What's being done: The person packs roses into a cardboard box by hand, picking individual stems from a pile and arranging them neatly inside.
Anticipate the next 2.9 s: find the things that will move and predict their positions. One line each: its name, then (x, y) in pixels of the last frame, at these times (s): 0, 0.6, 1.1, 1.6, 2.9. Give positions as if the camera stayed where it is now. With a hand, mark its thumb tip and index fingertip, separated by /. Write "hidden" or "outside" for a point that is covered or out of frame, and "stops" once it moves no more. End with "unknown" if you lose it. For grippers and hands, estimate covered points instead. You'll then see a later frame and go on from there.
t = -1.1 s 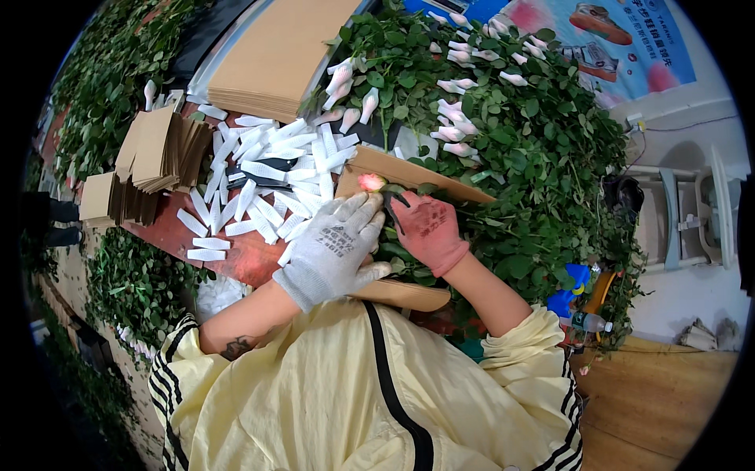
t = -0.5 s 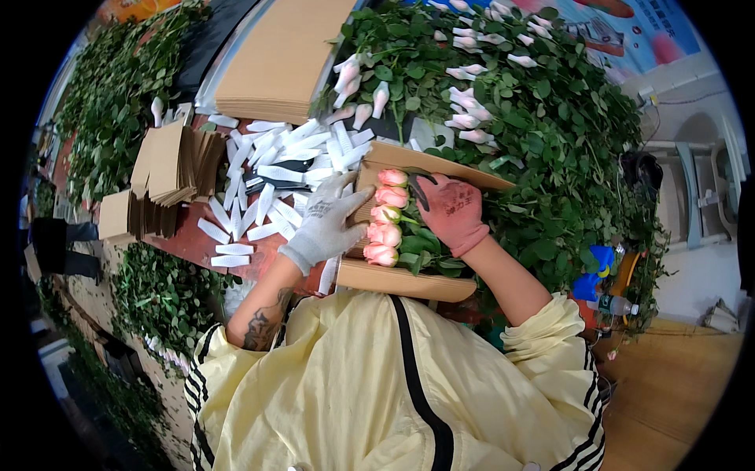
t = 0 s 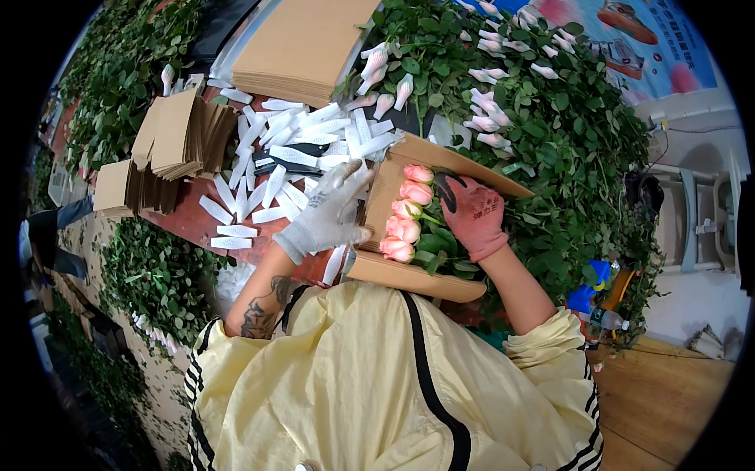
small brown cardboard divider: (172, 131) (172, 131) (172, 131) (159, 126) (417, 211)
left hand: (370, 235)/(372, 172) (373, 236)/(388, 176) (371, 230)/(380, 201) (203, 118)/(163, 95) (405, 243)/(424, 212)
right hand: (444, 199)/(446, 181) (443, 201)/(444, 183) (439, 222)/(441, 203) (459, 282)/(466, 252) (434, 221)/(446, 212)

